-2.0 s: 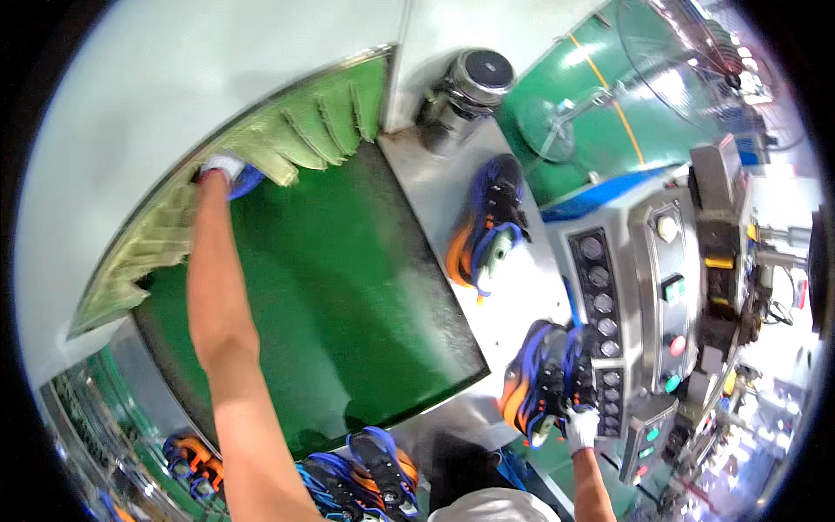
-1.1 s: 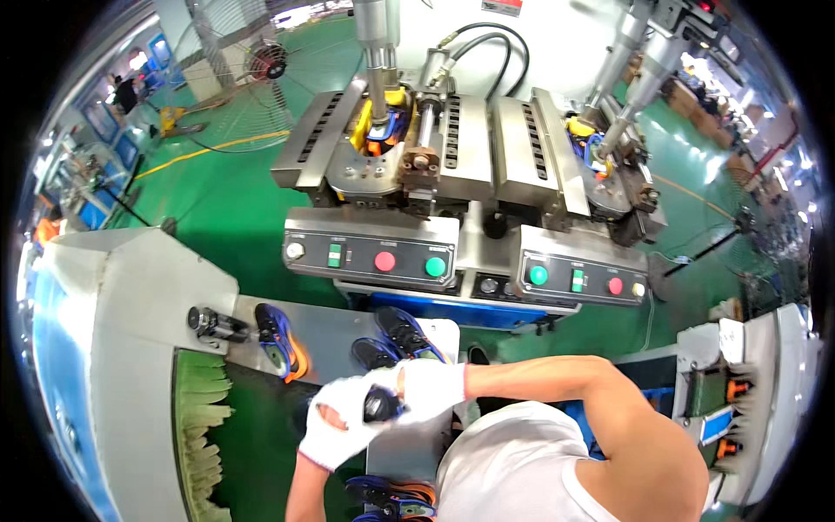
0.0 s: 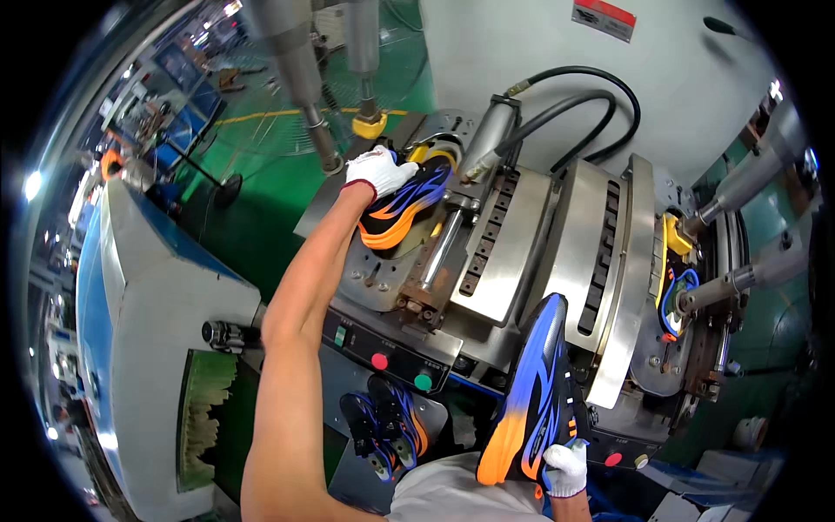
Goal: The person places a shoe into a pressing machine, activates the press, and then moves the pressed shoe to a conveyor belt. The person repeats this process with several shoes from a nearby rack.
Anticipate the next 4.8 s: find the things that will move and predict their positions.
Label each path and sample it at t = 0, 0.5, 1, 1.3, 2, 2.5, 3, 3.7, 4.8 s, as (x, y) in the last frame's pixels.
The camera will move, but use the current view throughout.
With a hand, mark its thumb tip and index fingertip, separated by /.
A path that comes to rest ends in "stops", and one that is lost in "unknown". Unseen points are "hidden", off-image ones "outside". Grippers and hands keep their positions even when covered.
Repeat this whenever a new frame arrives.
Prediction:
black, blue and orange sneaker: (538, 395) (406, 212) (455, 200) (440, 202) (399, 214) stops
black, blue and orange sneaker: (367, 433) (367, 433) (367, 433) (367, 433) (367, 433) (367, 432) (385, 482) outside hidden
black, blue and orange sneaker: (407, 202) (281, 423) (341, 461) (341, 460) (332, 455) (345, 440) (336, 467) outside hidden
left hand: (415, 166)/(380, 161) (278, 427)/(264, 425) (351, 472)/(341, 469) (349, 469)/(339, 461) (347, 443)/(340, 445) (379, 455)/(352, 448) (347, 483)/(336, 474) outside (237, 432)/(231, 423)
right hand: (543, 457)/(549, 412) (404, 195)/(403, 193) (433, 179)/(441, 177) (419, 180)/(429, 174) (389, 364)/(382, 322) (393, 439)/(394, 407) (402, 488)/(423, 472) outside (469, 468)/(492, 450)

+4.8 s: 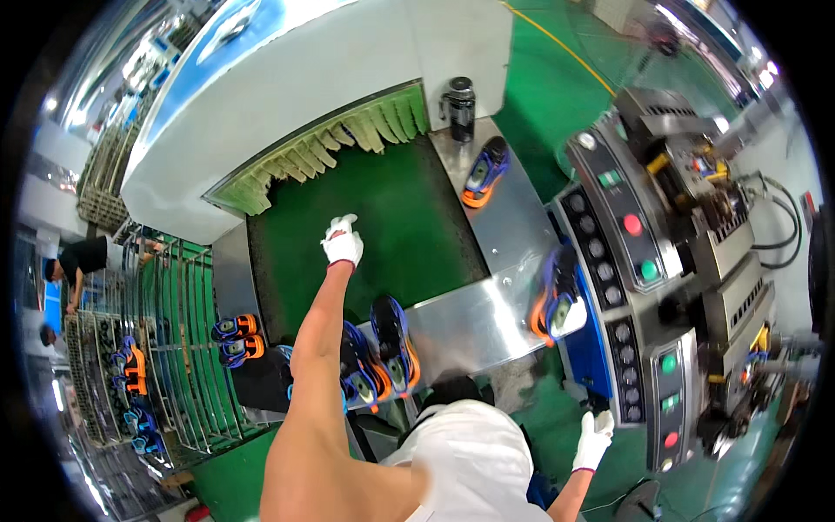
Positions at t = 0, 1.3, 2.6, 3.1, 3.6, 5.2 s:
black, blue and orange sneaker: hidden hidden (720, 334) (705, 346) (483, 284) (514, 276)
black, blue and orange sneaker: hidden (312, 204) (650, 471) (765, 389) (733, 353) hidden
left hand: (353, 235)/(354, 220) (310, 217)/(304, 213) (714, 332)/(714, 324) (671, 345)/(674, 330) (477, 291)/(445, 271) (382, 218)/(371, 207)
right hand: (589, 415)/(607, 411) (543, 372)/(557, 352) (606, 490)/(613, 483) (732, 387)/(732, 379) (729, 342)/(730, 346) (566, 345)/(592, 321)

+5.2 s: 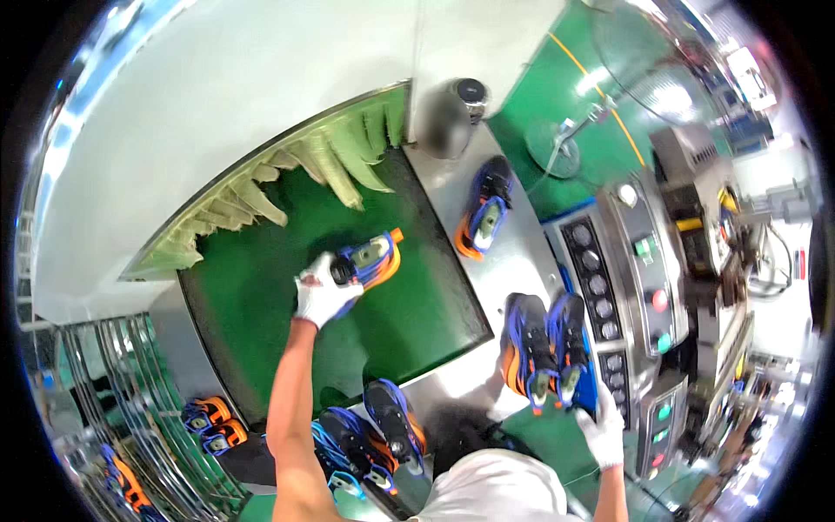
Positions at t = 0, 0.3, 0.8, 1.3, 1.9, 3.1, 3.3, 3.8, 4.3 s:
black, blue and orange sneaker: (733, 237) (733, 237) (733, 237) (688, 209) (729, 263) (482, 362) (472, 366) (462, 345) (460, 358)
black, blue and orange sneaker: (526, 347) (526, 347) (526, 347) (526, 347) (526, 347) (526, 347) (526, 347) (528, 348) (572, 410)
black, blue and orange sneaker: (355, 271) (511, 388) (669, 400) (666, 401) (712, 277) (705, 221) stops
left hand: (359, 283)/(339, 263) (524, 418)/(525, 390) (713, 280)/(728, 263) (689, 211)/(680, 177) (684, 247)/(673, 211) (469, 360)/(463, 356) (470, 329)/(462, 331) (486, 365)/(442, 344) (430, 369)/(412, 362)
right hand: (584, 417)/(606, 388) (527, 413)/(536, 367) (670, 440)/(674, 408) (670, 436)/(673, 407) (721, 297)/(717, 288) (708, 196)/(723, 188) (655, 310)/(684, 283) (534, 371)/(568, 337) (556, 420)/(557, 404)

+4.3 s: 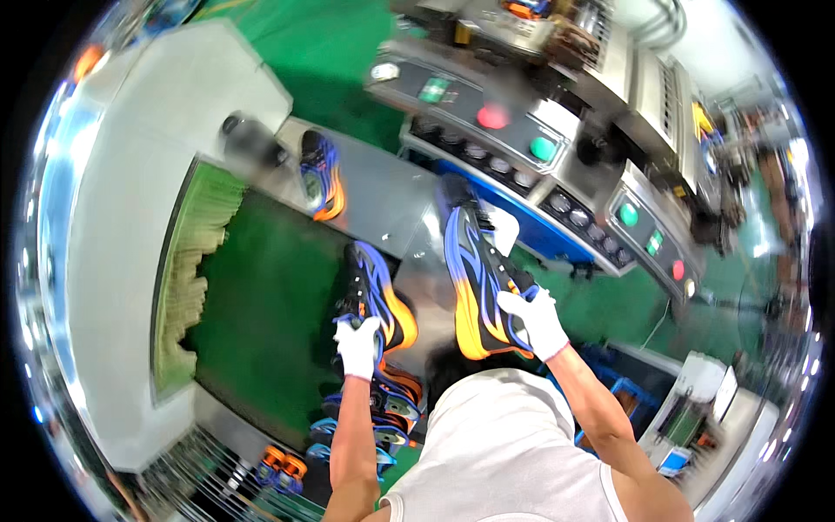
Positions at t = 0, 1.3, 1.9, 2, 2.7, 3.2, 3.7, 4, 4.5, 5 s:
black, blue and orange sneaker: (373, 300) (705, 427) hidden hidden hidden hidden (707, 431) stops
black, blue and orange sneaker: (483, 284) (663, 483) hidden hidden hidden hidden (671, 486) stops
black, blue and orange sneaker: (717, 141) (717, 141) (717, 141) (717, 141) (717, 141) (717, 141) (717, 141) (717, 141) (645, 127) (664, 164)
black, blue and orange sneaker: hidden hidden hidden hidden (177, 314) (202, 349) (574, 245) (710, 282) (687, 296) (710, 149)
left hand: (377, 322)/(363, 326) (694, 443)/(705, 429) (251, 350)/(241, 341) (258, 353)/(250, 338) (172, 325)/(169, 332) (218, 336)/(216, 340) (557, 259)/(559, 229) (680, 164)/(673, 125) (645, 127)/(635, 115) (604, 190)/(597, 162)
right hand: (500, 300)/(497, 284) (680, 484)/(680, 492) (567, 306)/(577, 288) (549, 305)/(564, 287) (613, 331)/(628, 328) (451, 310)/(451, 286) (504, 288)/(513, 248) (646, 312)/(648, 284) (648, 339)/(648, 332) (686, 157)/(681, 156)

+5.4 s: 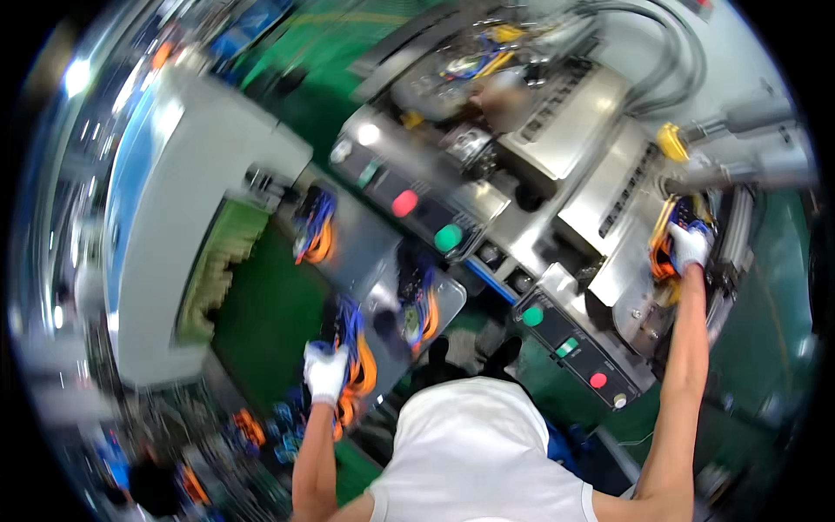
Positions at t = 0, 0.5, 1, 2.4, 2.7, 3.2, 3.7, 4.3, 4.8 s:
black, blue and orange sneaker: (347, 350) (367, 309) (350, 313) stops
black, blue and orange sneaker: (476, 63) (476, 63) (476, 63) (476, 63) (476, 63) (459, 86) (403, 85) (314, 338) (333, 339)
black, blue and orange sneaker: (681, 238) (702, 222) stops
black, blue and orange sneaker: hidden hidden hidden (308, 349) (353, 342) (554, 336) (529, 257) (466, 104) (490, 98)
left hand: (340, 357)/(315, 349) (406, 317)/(373, 310) (240, 275)/(232, 272) (309, 366)/(300, 342) (331, 309)/(330, 281) (460, 102)/(436, 73) (395, 95)/(361, 67) (328, 355)/(302, 353) (352, 358)/(332, 358)
right hand: (660, 219)/(665, 225) (558, 293)/(585, 261) (464, 321)/(482, 301) (318, 362)/(312, 333) (384, 362)/(401, 324) (550, 395)/(564, 348) (529, 297)/(543, 271) (465, 92)/(479, 94) (487, 61)/(515, 64)

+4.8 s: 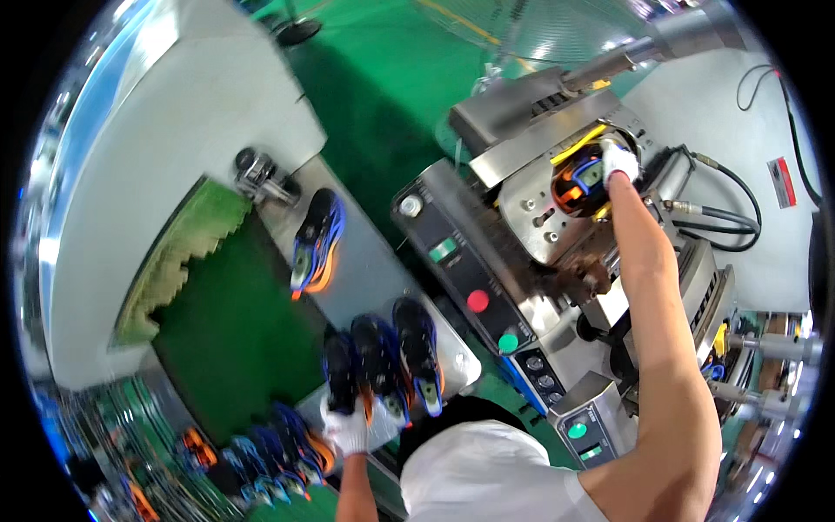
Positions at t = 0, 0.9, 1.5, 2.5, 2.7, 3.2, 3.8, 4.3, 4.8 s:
black, blue and orange sneaker: (381, 365) (381, 368) (465, 488) outside outside hidden hidden hidden hidden
black, blue and orange sneaker: (343, 378) (336, 387) (428, 453) outside outside stops
black, blue and orange sneaker: (587, 176) (597, 160) (597, 160) (597, 160) (597, 160) (597, 160) hidden hidden hidden
black, blue and orange sneaker: hidden hidden hidden hidden hidden hidden (163, 297) (171, 296) (233, 387)
left hand: (358, 399)/(332, 394) (343, 400)/(327, 390) (400, 459)/(392, 435) outside outside (216, 376)/(211, 365) (154, 312)/(151, 316) (152, 316)/(148, 317) (219, 375)/(218, 369)
right hand: (599, 138)/(616, 151) (391, 395)/(420, 368) (449, 494)/(460, 480) outside outside (493, 466)/(516, 451) (507, 480)/(524, 476) (507, 484)/(524, 479) (342, 443)/(349, 414)

